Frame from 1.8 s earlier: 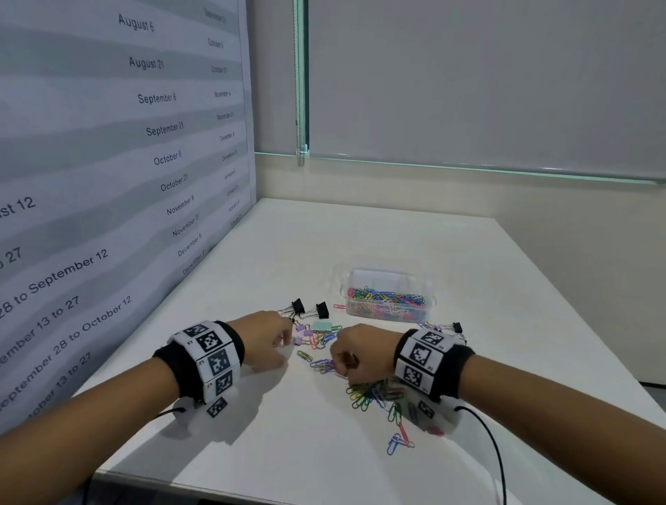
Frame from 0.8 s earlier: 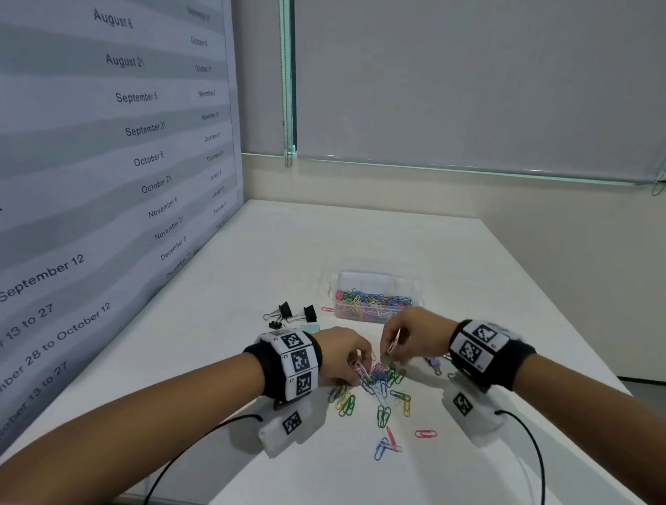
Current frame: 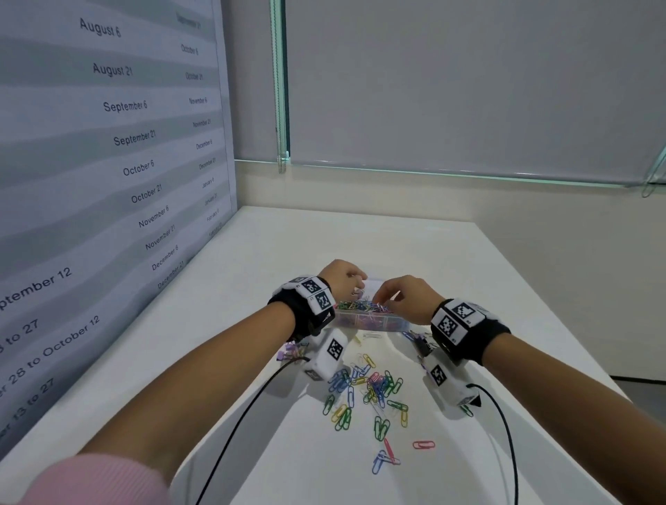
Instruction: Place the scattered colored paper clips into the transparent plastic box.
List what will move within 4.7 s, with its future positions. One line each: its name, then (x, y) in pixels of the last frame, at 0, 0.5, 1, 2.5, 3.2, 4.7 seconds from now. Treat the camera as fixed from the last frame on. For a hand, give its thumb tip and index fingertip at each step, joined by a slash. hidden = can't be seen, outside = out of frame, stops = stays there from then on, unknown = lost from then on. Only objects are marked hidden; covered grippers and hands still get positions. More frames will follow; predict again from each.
bunch of colored paper clips: (366, 393) (366, 393) (366, 393) (354, 407) (371, 405) (372, 408)
left hand: (354, 280)/(363, 283) (319, 298)/(326, 288) (335, 359)/(346, 333) (284, 340)/(285, 323) (363, 444)/(361, 390) (348, 312)/(357, 313)
right hand: (390, 301)/(375, 303) (395, 306)/(378, 310) (372, 344)/(365, 342) (330, 378)/(323, 376) (378, 426)/(367, 385) (386, 339)/(372, 335)

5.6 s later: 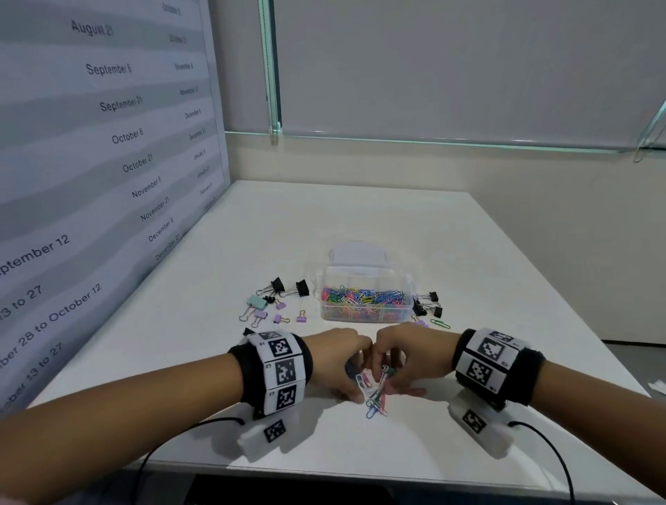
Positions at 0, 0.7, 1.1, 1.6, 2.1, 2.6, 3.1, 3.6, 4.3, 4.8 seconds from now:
bunch of colored paper clips: (371, 382) (372, 379) (372, 379) (370, 383) (376, 371) (384, 373) (384, 373) (378, 380) (373, 379) (383, 365)
left hand: (366, 398)/(365, 364) (357, 284)/(362, 279) (362, 289)/(358, 288) (338, 396)/(347, 348) (340, 370)/(352, 370) (346, 311)/(356, 311) (341, 290)/(350, 289) (353, 412)/(354, 366) (365, 388)/(365, 363) (370, 383)/(367, 370)
right hand: (383, 386)/(373, 373) (386, 275)/(372, 274) (391, 388)/(369, 331) (377, 412)/(351, 364) (381, 367)/(375, 363) (382, 280)/(376, 280) (387, 322)/(374, 317) (393, 402)/(366, 367) (374, 393)/(371, 368) (386, 304)/(382, 303)

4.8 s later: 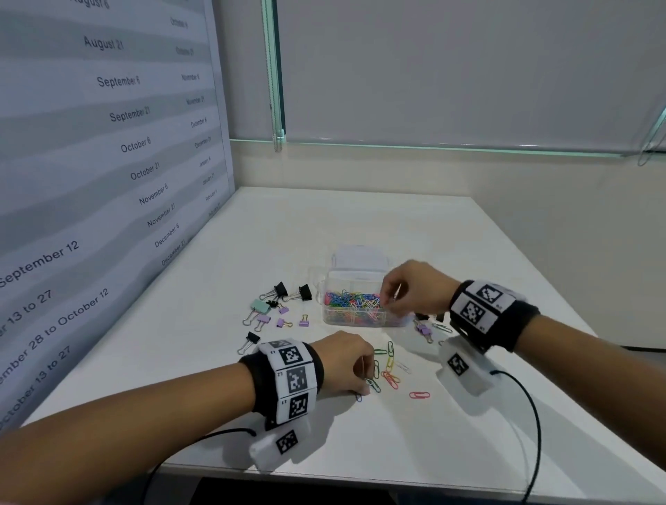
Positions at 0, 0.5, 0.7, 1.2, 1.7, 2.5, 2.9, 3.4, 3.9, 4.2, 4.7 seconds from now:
red paper clip: (419, 395) (419, 395) (419, 395) (419, 395) (419, 395) (419, 395) (419, 395) (419, 395) (386, 390) (368, 385) (379, 381)
left hand: (372, 386)/(369, 374) (369, 374)/(368, 368) (365, 374)/(367, 371) (351, 376)/(361, 369) (354, 361)/(364, 358) (344, 355)/(353, 360) (346, 359)/(348, 362) (356, 324)/(362, 326) (350, 283)/(361, 283) (346, 344)/(347, 346) (361, 390)/(359, 381)
right hand: (388, 308)/(383, 308) (395, 371)/(376, 334) (394, 395)/(370, 351) (399, 373)/(389, 371) (379, 294)/(375, 281) (407, 356)/(398, 359) (388, 287)/(382, 286) (429, 401)/(416, 380) (387, 390)/(377, 369) (372, 382)/(364, 376) (384, 374)/(385, 376)

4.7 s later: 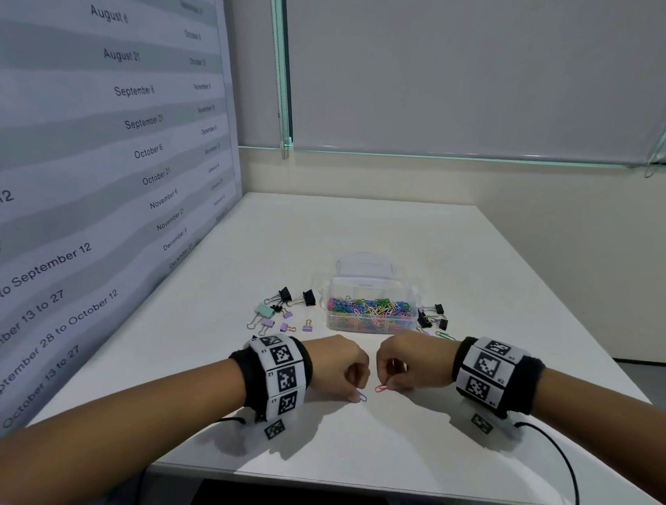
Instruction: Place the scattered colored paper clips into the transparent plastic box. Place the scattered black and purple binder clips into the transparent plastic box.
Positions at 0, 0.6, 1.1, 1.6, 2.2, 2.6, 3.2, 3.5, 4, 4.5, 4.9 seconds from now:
bunch of colored paper clips: (393, 370) (380, 334) (370, 308) stops
red paper clip: (381, 387) (393, 381) (393, 380) (397, 377) hidden hidden hidden hidden hidden hidden hidden
mint green binder clip: (264, 310) (264, 310) (264, 310) (264, 310) (264, 310) (264, 310) (264, 310) (264, 310) (264, 310) (271, 312) (284, 301)
large black binder clip: hidden hidden hidden (423, 319) (423, 319) (423, 319) (423, 319) (423, 319) (423, 320) (415, 359) (412, 380)
purple binder clip: hidden hidden hidden hidden hidden hidden hidden hidden hidden (421, 372) (422, 396)
left hand: (362, 396)/(361, 387) (362, 354)/(368, 354) (363, 298)/(374, 299) (398, 377)/(386, 368) (380, 304)/(386, 303) (346, 294)/(365, 295) (288, 315)/(290, 313) (320, 371)/(325, 330) (314, 342)/(319, 323) (276, 317)/(279, 314) (274, 297)/(286, 308)
right hand: (386, 381)/(386, 383) (397, 371)/(392, 377) (404, 283)/(385, 284) (445, 344)/(445, 334) (455, 343)/(447, 348) (455, 370)/(443, 365) (449, 351)/(441, 353) (406, 289)/(398, 287) (420, 318)/(418, 276) (452, 370)/(423, 356) (423, 324)/(413, 311)

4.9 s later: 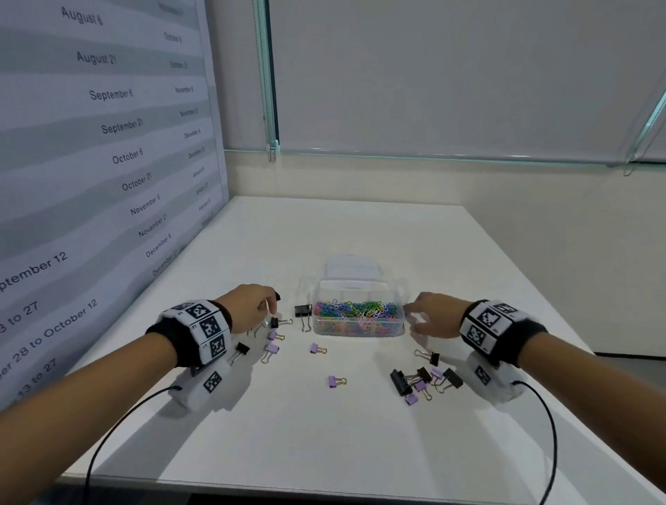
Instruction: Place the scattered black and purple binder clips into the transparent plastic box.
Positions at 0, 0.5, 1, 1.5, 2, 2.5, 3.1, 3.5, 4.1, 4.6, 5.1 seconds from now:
mint green binder clip: (269, 307) (285, 293) (324, 358) (324, 358) (329, 362) (342, 363) (342, 363) (342, 363) (342, 363) (342, 372) (350, 374)
black binder clip: (276, 296) (276, 296) (276, 296) (276, 296) (276, 296) (277, 300) (278, 305) (309, 342) (320, 348) (332, 357) (328, 366)
wide black binder clip: (303, 310) (303, 310) (303, 310) (303, 310) (303, 310) (303, 310) (303, 310) (330, 346) (335, 347) (345, 357) hidden
large black binder clip: (400, 382) (400, 382) (400, 382) (400, 382) (400, 382) (400, 382) (400, 382) (388, 387) (374, 389) (371, 391) (367, 392)
small purple binder clip: (333, 382) (333, 382) (333, 382) (333, 382) (333, 382) (333, 382) (333, 382) (333, 382) (333, 382) (343, 401) hidden
purple binder clip: (411, 399) (411, 399) (411, 399) (411, 399) (411, 399) (411, 399) (411, 399) (411, 399) (399, 407) (389, 403) (377, 398)
lavender binder clip: (271, 349) (271, 349) (271, 349) (271, 349) (279, 367) (286, 366) (286, 366) (288, 376) (292, 391) (302, 413) (314, 439)
medium black binder clip: (453, 378) (453, 378) (453, 378) (453, 378) (453, 378) (453, 378) (453, 378) (434, 379) (409, 379) (365, 374) (360, 366)
left hand: (260, 303)/(273, 314) (273, 284)/(293, 289) (291, 313)/(302, 315) (255, 336)/(261, 327) (308, 356)/(316, 344) (300, 309)/(301, 307) (297, 350)/(292, 316) (314, 404)/(334, 359) (289, 400)/(307, 340) (338, 403)/(354, 346) (325, 378)/(334, 367)
right hand: (410, 326)/(401, 313) (419, 337)/(416, 337) (414, 323)/(413, 318) (348, 333)/(342, 328) (334, 361)/(331, 354) (392, 277)/(375, 278) (412, 335)/(399, 332) (391, 383)/(371, 359) (405, 414)/(379, 348) (359, 394)/(352, 357) (387, 371)/(382, 355)

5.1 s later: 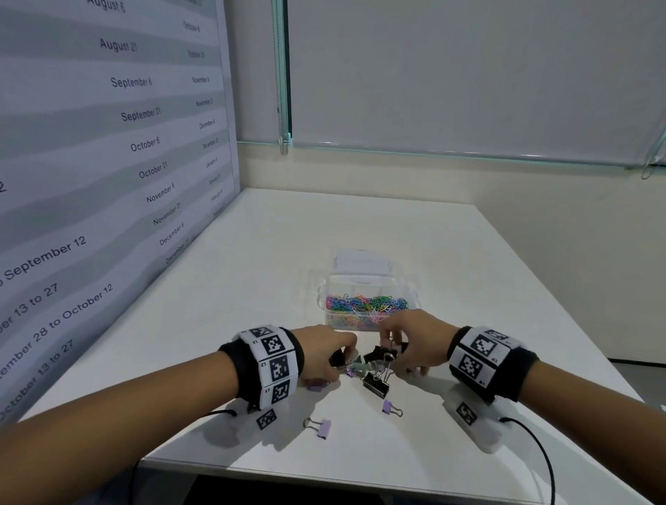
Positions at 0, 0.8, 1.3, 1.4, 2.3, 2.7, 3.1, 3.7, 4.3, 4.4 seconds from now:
mint green binder clip: (359, 367) (357, 279) hidden hidden hidden hidden hidden hidden hidden hidden
large black binder clip: (376, 385) (372, 394) (372, 394) (372, 394) (366, 408) (379, 388) (392, 340) (371, 265) (378, 273) (378, 273)
purple binder clip: (388, 407) (388, 407) (388, 407) (388, 407) (388, 407) (388, 407) (388, 407) (388, 407) (388, 407) (388, 371)
left hand: (334, 370)/(344, 359) (335, 288)/(355, 271) (344, 264)/(357, 258) (338, 279)/(345, 278) (337, 404)/(337, 386) (331, 391)/(333, 387) (328, 369)/(330, 369) (314, 388)/(327, 367) (311, 367)/(324, 362) (315, 357)/(324, 356)
right hand: (395, 365)/(391, 349) (382, 263)/(372, 263) (395, 275)/(386, 280) (387, 313)/(381, 305) (384, 424)/(359, 386) (393, 409)/(376, 388) (396, 365)/(392, 353) (381, 268)/(365, 254) (400, 391)/(378, 379) (397, 387)/(386, 385)

